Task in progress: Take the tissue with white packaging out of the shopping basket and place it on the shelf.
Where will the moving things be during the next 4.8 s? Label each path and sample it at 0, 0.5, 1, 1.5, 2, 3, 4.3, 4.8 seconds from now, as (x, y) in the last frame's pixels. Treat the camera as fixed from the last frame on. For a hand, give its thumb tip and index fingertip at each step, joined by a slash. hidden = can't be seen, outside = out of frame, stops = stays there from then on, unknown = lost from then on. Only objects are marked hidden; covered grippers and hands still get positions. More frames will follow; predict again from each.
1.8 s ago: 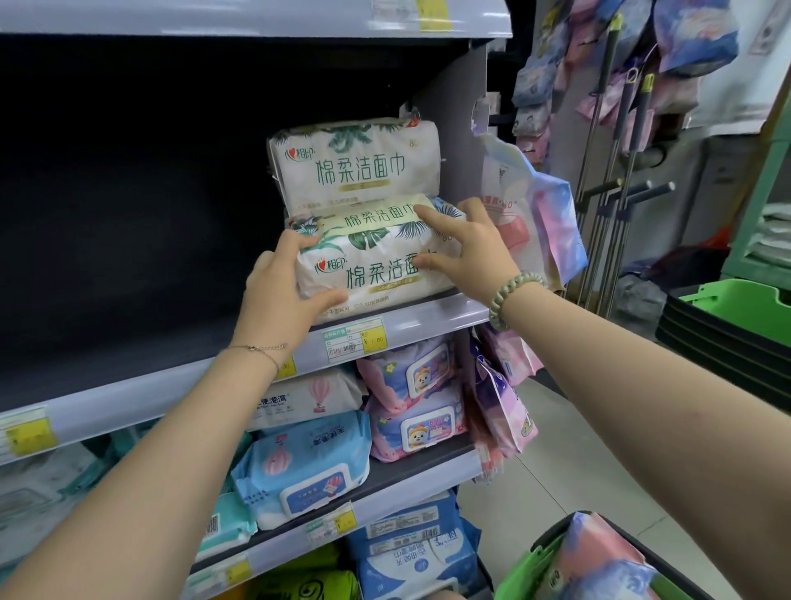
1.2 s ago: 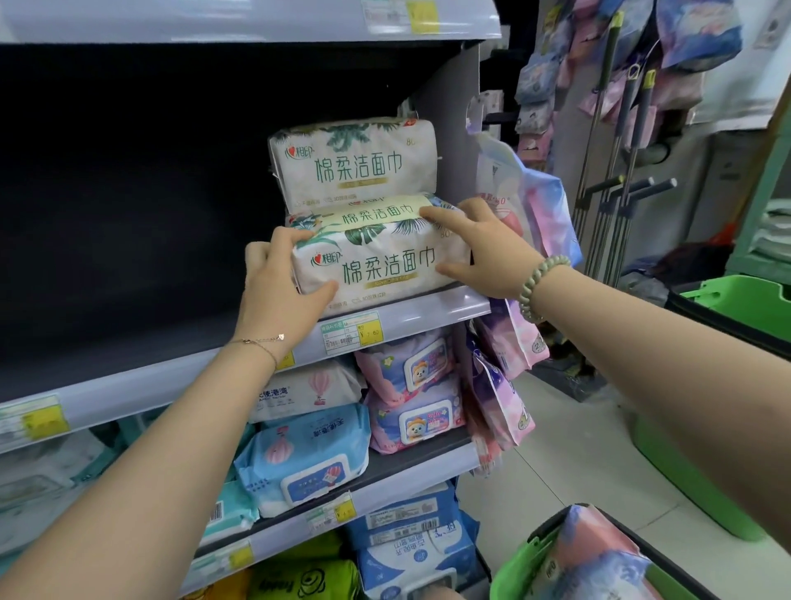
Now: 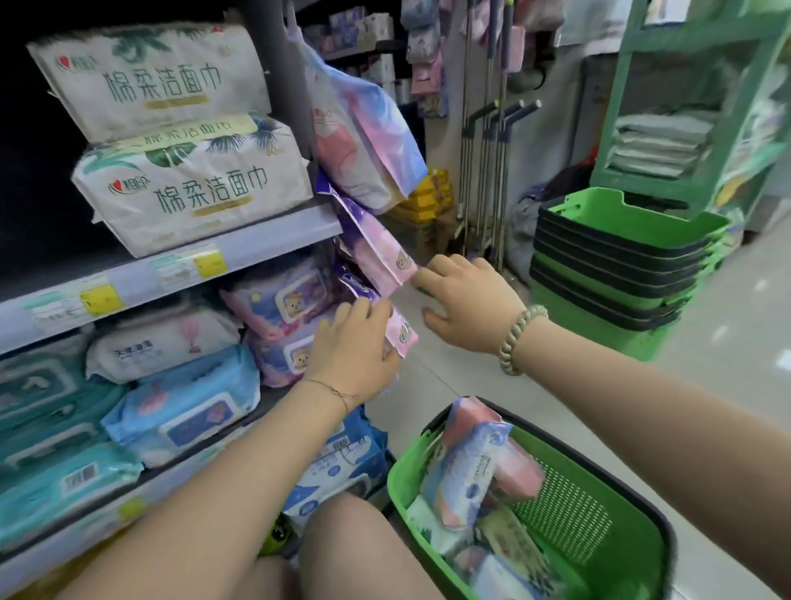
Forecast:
white tissue pack with green leaf print: (513, 544) (513, 544) (513, 544) (513, 544) (522, 549) (516, 542) (539, 492) (496, 425)
left hand: (394, 344)/(386, 313) (493, 436)/(486, 406) (534, 541)/(528, 514) (520, 556)/(512, 535) (515, 561)/(513, 544) (517, 558)/(498, 522) (538, 504)/(526, 443) (489, 458)/(473, 388)
right hand: (424, 308)/(416, 282) (503, 410)/(498, 389) (545, 511)/(544, 497) (523, 571)/(553, 569) (543, 577)/(562, 577) (535, 545)/(535, 547) (540, 432)/(546, 465) (545, 387)/(547, 419)

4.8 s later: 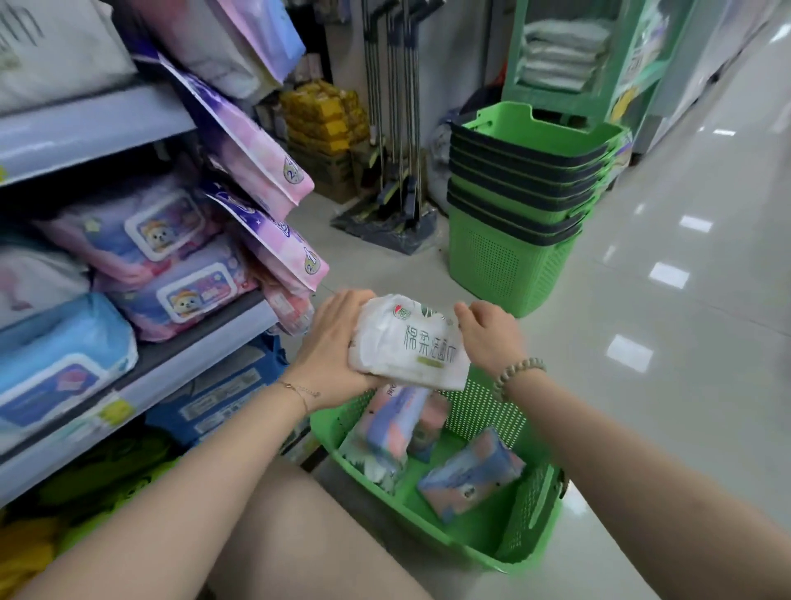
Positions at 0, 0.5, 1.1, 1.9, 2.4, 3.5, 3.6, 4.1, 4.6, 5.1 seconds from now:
white tissue pack with green leaf print: (410, 343) (318, 317) (131, 235) outside outside outside outside outside outside outside
left hand: (401, 374)/(383, 306) (289, 362)/(237, 271) outside outside outside outside outside outside outside (129, 155)/(117, 136)
right hand: (458, 298)/(462, 330) (397, 249)/(392, 289) (238, 117)/(261, 174) outside outside outside outside outside outside (202, 121)/(207, 98)

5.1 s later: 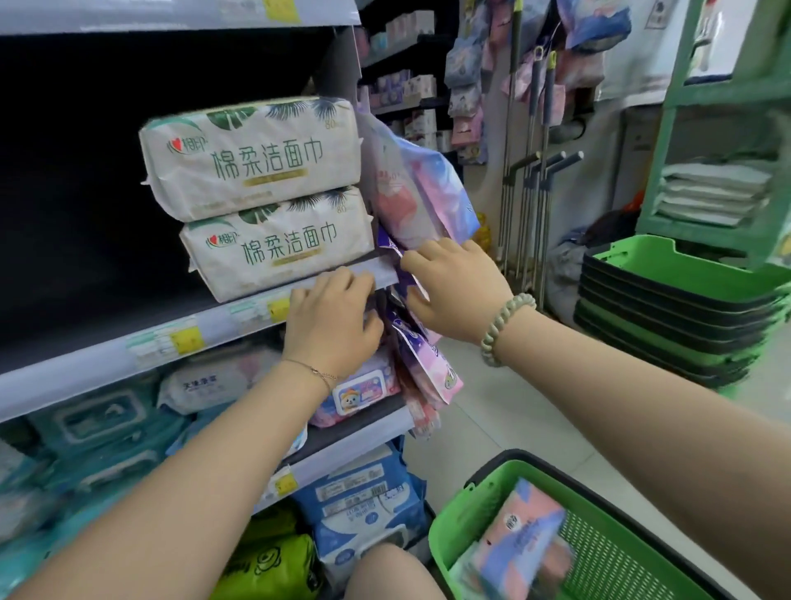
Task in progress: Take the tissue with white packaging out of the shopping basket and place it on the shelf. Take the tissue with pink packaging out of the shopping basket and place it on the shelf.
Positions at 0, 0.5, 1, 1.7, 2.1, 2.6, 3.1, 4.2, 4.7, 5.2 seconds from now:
pink and blue tissue pack: (517, 538) (517, 538) (517, 538) (527, 529) (516, 532) (519, 539) (527, 538) (505, 449) (432, 423) (298, 398)
left hand: (370, 314)/(363, 299) (479, 394)/(475, 375) (533, 500)/(525, 476) (508, 560)/(490, 557) (498, 582)/(486, 568) (493, 581)/(492, 564) (489, 569)/(483, 552) (462, 478)/(447, 460) (382, 454)/(364, 436) (240, 450)/(204, 422)
right hand: (418, 293)/(423, 278) (509, 381)/(512, 364) (562, 480)/(563, 466) (561, 537)/(559, 524) (543, 523)/(548, 498) (569, 530)/(562, 519) (573, 542)/(583, 524) (550, 462)/(571, 437) (486, 429)/(511, 410) (375, 400)/(402, 378)

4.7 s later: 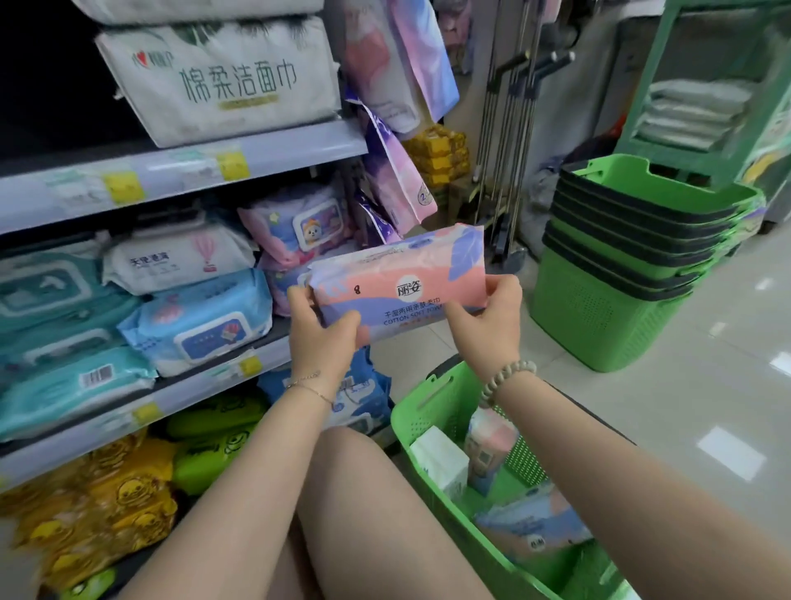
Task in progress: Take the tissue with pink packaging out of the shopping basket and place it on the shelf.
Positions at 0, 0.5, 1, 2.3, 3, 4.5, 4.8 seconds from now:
pink and blue tissue pack: (398, 286) (268, 227) (77, 163) outside (50, 103) (31, 90) (39, 96)
left hand: (347, 319)/(328, 300) (188, 272)/(145, 242) outside outside outside outside outside
right hand: (451, 299)/(477, 282) (339, 249)/(369, 230) (161, 189)/(208, 175) (22, 113)/(31, 105) (34, 114)/(53, 125) outside outside

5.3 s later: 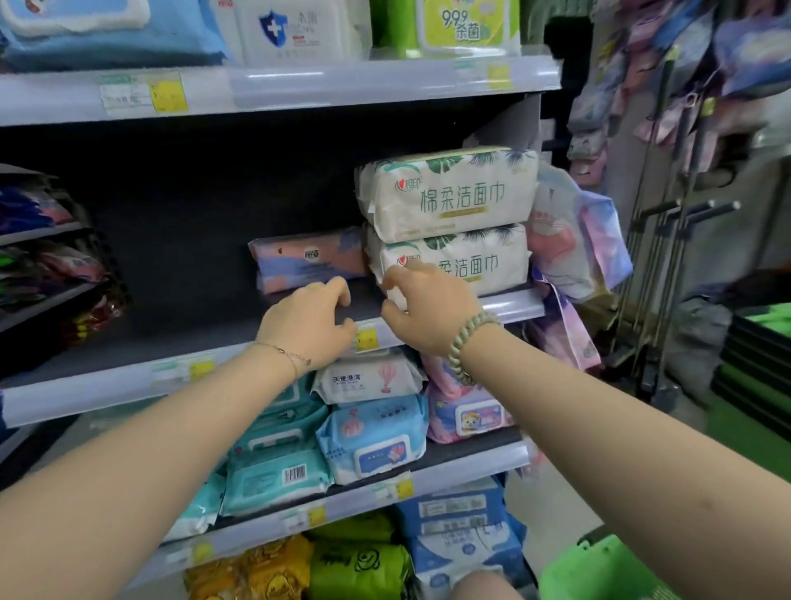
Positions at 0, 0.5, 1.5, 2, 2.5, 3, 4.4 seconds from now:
left hand: (354, 313)/(348, 299) (505, 390)/(499, 370) (675, 568)/(662, 541) outside outside outside outside/(644, 586)
right hand: (384, 293)/(387, 282) (515, 365)/(519, 353) (718, 552)/(710, 533) outside outside outside outside

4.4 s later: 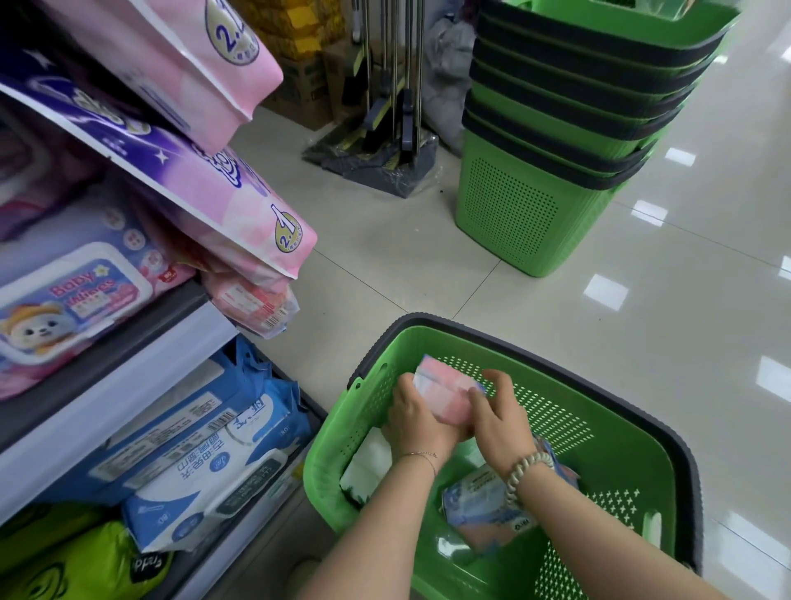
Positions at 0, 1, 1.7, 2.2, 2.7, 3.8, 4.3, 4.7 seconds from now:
pink and blue tissue pack: (445, 392) (415, 357) (292, 321) outside hidden hidden hidden hidden
left hand: (479, 416)/(423, 387) (412, 324)/(323, 328) outside/(21, 321) unknown
right hand: (472, 388)/(479, 372) (480, 335)/(462, 328) (428, 352)/(434, 346) (174, 342)/(243, 292) unknown

